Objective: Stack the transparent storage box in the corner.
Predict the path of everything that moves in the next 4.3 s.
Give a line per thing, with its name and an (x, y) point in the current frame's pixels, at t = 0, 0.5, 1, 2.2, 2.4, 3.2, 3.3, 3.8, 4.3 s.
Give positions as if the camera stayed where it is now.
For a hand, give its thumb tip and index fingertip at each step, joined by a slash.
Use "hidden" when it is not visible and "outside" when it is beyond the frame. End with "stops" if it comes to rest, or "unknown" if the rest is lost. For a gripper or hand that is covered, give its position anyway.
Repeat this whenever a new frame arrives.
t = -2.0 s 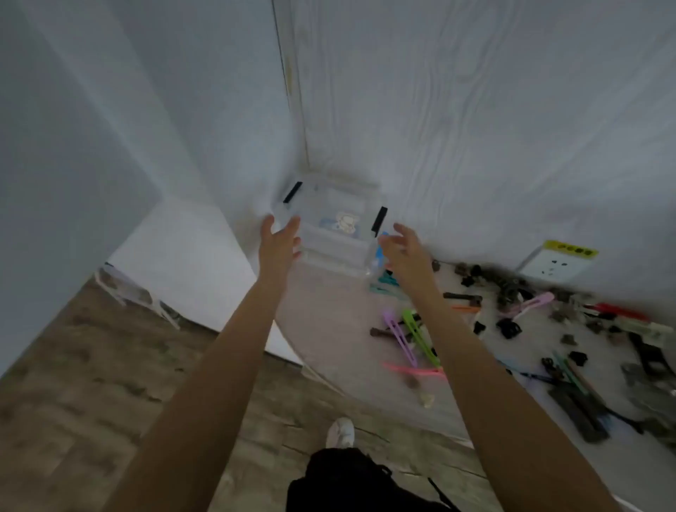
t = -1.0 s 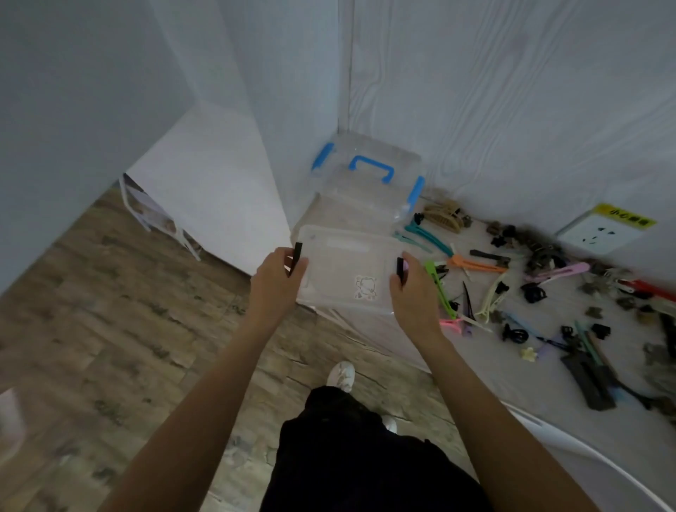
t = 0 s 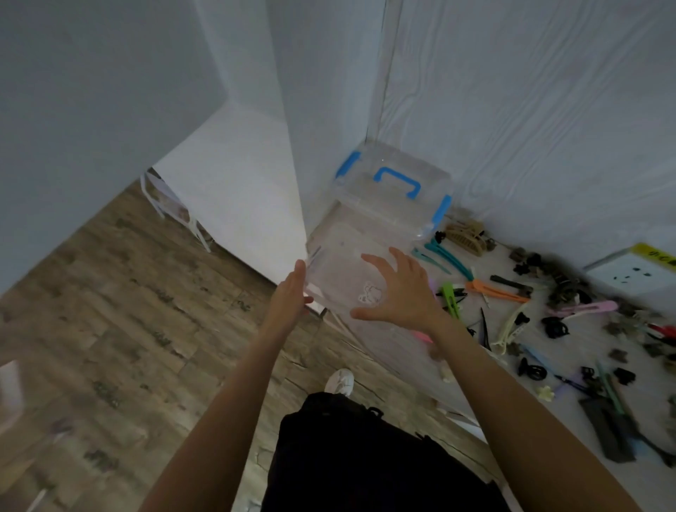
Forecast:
clear box with black latches: (354, 287) (359, 280) (361, 268) stops
clear lid with sticker: (354, 283) (429, 262) (356, 249) (301, 235) stops
clear lid with blue handle: (395, 184) (395, 184) (395, 184) (395, 184) (395, 184) (395, 184) (416, 182) stops
left hand: (298, 259)/(312, 266) (322, 268)/(307, 248) (336, 255)/(306, 210) (304, 226)/(290, 207) (349, 225)/(345, 197) (372, 193)/(365, 171) (368, 185)/(365, 164) (363, 168)/(362, 165) (371, 166)/(370, 153)
right hand: (350, 311)/(363, 251) (419, 305)/(439, 254) (358, 275)/(367, 230) (384, 247)/(386, 226) (401, 230)/(418, 208) (436, 215)/(451, 199) (407, 230)/(423, 208) (416, 239)/(425, 212) (426, 225)/(433, 216)

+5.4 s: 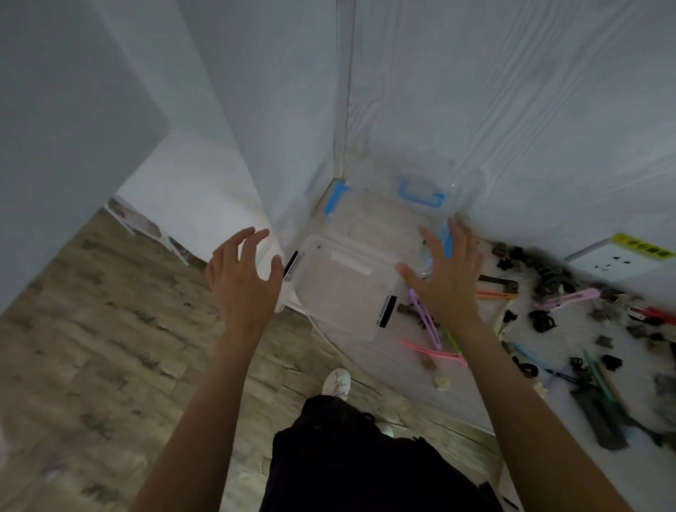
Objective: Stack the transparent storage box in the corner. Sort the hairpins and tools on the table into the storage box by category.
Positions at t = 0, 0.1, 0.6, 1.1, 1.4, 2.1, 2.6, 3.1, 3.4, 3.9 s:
olive claw clip: hidden hidden hidden outside outside outside (649, 394) (596, 365) (596, 365) hidden
black looped claw clip: hidden hidden hidden hidden outside outside outside (646, 392) stops
black crossed claw clip: hidden hidden hidden outside outside outside outside outside outside (644, 362)
left hand: (272, 257)/(266, 233) (267, 264)/(266, 240) (297, 261)/(294, 240) (384, 335)/(392, 302) (456, 397)/(453, 314) (581, 409)/(574, 356) (585, 410)/(569, 346) (597, 401)/(589, 347) (585, 395)/(579, 345) (574, 395)/(597, 345)
right hand: (401, 260)/(422, 230) (375, 288)/(401, 248) (371, 282)/(391, 239) (435, 348)/(448, 323) (531, 409)/(581, 385) outside (661, 406)/outside outside (660, 361)/(669, 352) (648, 370)/(668, 359)

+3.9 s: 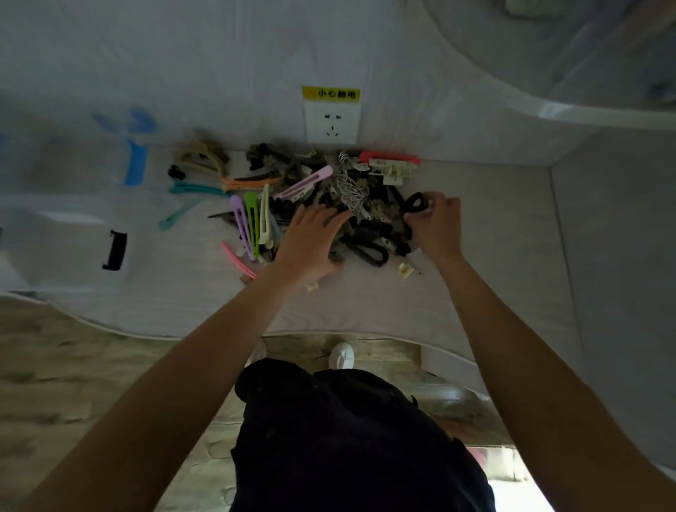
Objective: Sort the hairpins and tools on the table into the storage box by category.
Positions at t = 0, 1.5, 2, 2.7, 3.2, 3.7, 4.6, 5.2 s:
olive claw clip: hidden (80, 144) (67, 151) (59, 170) (49, 177) stops
black looped claw clip: (367, 246) (85, 112) (57, 137) (93, 175) stops
black crossed claw clip: (414, 206) (164, 138) (103, 126) (85, 152) (80, 180) (80, 180) (80, 180) hidden
brown openwork claw clip: hidden hidden hidden hidden (236, 144) (246, 143) (179, 125) (73, 160)
large silver wire claw clip: (351, 192) (351, 192) (351, 192) (351, 192) (351, 192) (339, 191) (317, 155) (69, 96)
left hand: (348, 263)/(352, 207) (74, 158)/(43, 102) (50, 167)/(25, 122) outside (164, 179)/(172, 157) (289, 174)/(294, 136) (163, 132)/(166, 119) (59, 167)/(61, 154)
right hand: (407, 212)/(424, 195) (138, 138)/(138, 111) (49, 121)/(67, 106) (24, 120)/(64, 128) (234, 185)/(243, 182) (344, 222)/(344, 210) (322, 159)/(308, 161) (44, 84)/(74, 100)

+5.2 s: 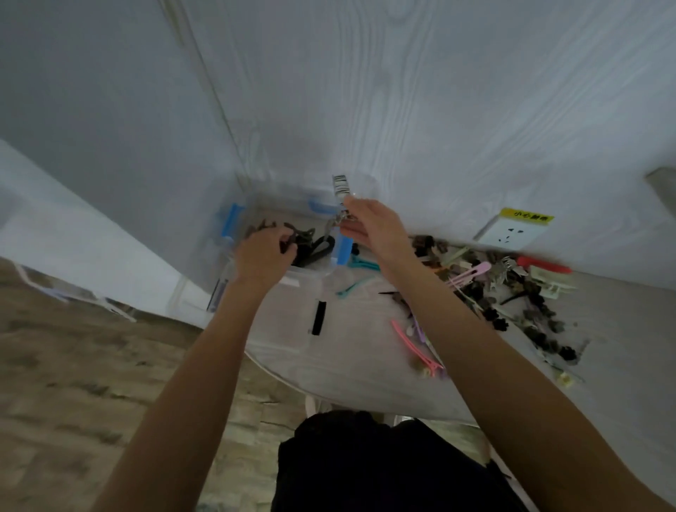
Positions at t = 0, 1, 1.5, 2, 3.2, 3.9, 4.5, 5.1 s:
large silver wire claw clip: (341, 203) (304, 262) stops
tan claw clip: (377, 243) (377, 243) (393, 258) (439, 280) (269, 248) (260, 248) stops
cream rectangular claw clip: (551, 281) (551, 281) (556, 276) (510, 290) (303, 200) (304, 226) stops
left hand: (294, 244)/(290, 232) (385, 256)/(381, 220) (386, 266)/(390, 238) (440, 286)/(435, 259) (266, 239)/(270, 235) (421, 282)/(424, 254) (426, 279)/(433, 261) (467, 346)/(472, 331)
right hand: (344, 198)/(344, 206) (419, 289)/(417, 263) (505, 274)/(512, 256) (511, 303)/(525, 276) (313, 210)/(308, 181) (504, 278)/(503, 266) (481, 301)/(490, 271) (501, 279)/(506, 268)

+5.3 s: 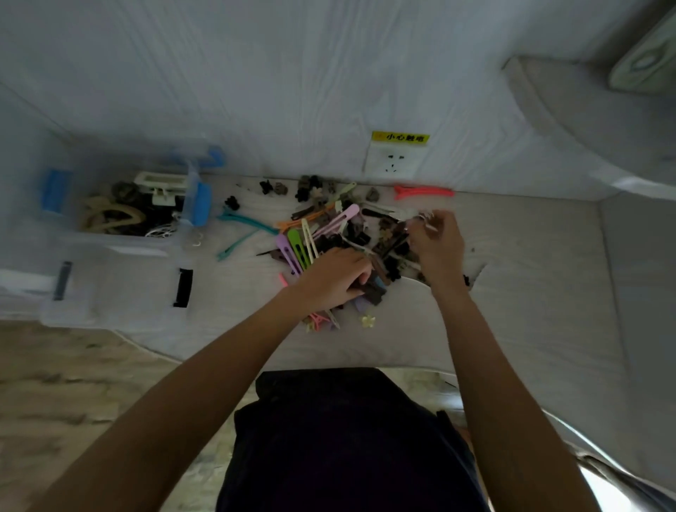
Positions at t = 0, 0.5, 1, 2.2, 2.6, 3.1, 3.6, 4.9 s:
dark gray rectangular claw clip: (370, 289) (194, 199) (104, 177) (105, 186) stops
small silver claw clip: (425, 222) (350, 227) (181, 180) (171, 204) stops
long purple hair clip: (287, 253) (287, 253) (287, 253) (287, 253) (291, 251) (295, 249) (266, 242) (293, 287)
long green hair clip: (299, 248) (299, 248) (299, 248) (299, 248) (299, 248) (310, 246) (275, 264) hidden
long cream hair clip: (309, 241) (309, 241) (309, 241) (309, 241) (309, 241) (322, 249) (326, 204) (304, 221)
long light pink hair clip: (338, 221) (338, 221) (338, 221) (338, 221) (338, 221) (338, 221) hidden (296, 206)
left hand: (362, 290)/(359, 278) (188, 208)/(167, 178) (81, 183)/(66, 155) (305, 286)/(312, 254) (313, 273)/(300, 254) (315, 265)/(279, 235) (264, 257)/(261, 245) (288, 297)/(288, 274)
right hand: (409, 220)/(419, 218) (337, 230)/(334, 226) (156, 188)/(149, 172) (376, 299)/(398, 274) (390, 276)/(403, 254) (317, 251)/(334, 228) (338, 212)/(335, 198) (310, 212)/(306, 201)

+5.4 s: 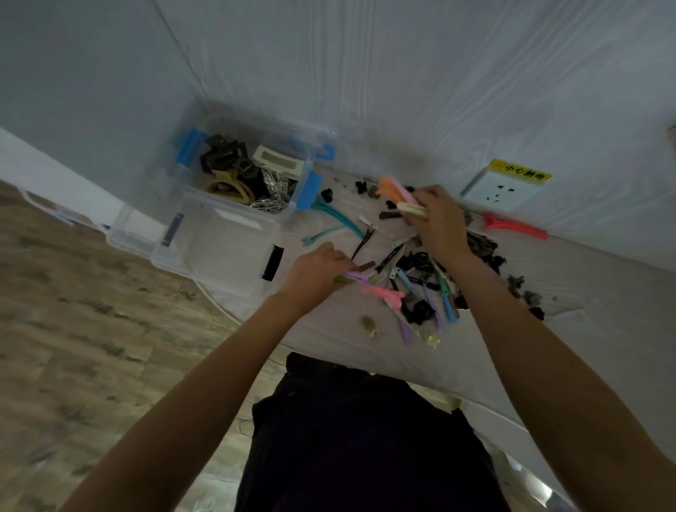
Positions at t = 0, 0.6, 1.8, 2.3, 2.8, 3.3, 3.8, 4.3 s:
long purple hair clip: (357, 278) (214, 240) hidden (240, 258) stops
long green hair clip: (346, 280) (219, 248) hidden (222, 281) stops
long cream hair clip: (412, 210) (362, 218) (235, 230) stops
long light pink hair clip: (404, 192) (344, 202) (210, 263) stops
long orange hair clip: (391, 191) (335, 203) (218, 250) stops
long coral hair clip: (382, 295) (258, 256) hidden (231, 273) stops
long teal hair clip: (338, 217) (338, 217) (338, 217) (353, 235) (365, 247) (356, 246) (340, 260) (377, 258)
thin black hair clip: (362, 244) (362, 244) (362, 244) (362, 244) (362, 244) (362, 244) (351, 270) (360, 254)
light blue hair clip: (406, 281) (406, 281) (406, 281) (406, 281) (409, 267) (410, 280) (410, 292) (414, 290)
left hand: (351, 288)/(349, 280) (220, 253)/(218, 242) (238, 236)/(243, 219) (334, 222)/(338, 213) (351, 248)/(350, 238) (357, 273)/(346, 243) (334, 275)/(325, 262) (374, 276)/(359, 263)
right hand: (402, 211)/(407, 199) (327, 215)/(325, 226) (280, 248)/(274, 235) (402, 302)/(412, 293) (412, 278)/(424, 270) (402, 306)/(398, 307) (420, 311)/(421, 301) (419, 312)/(423, 308)

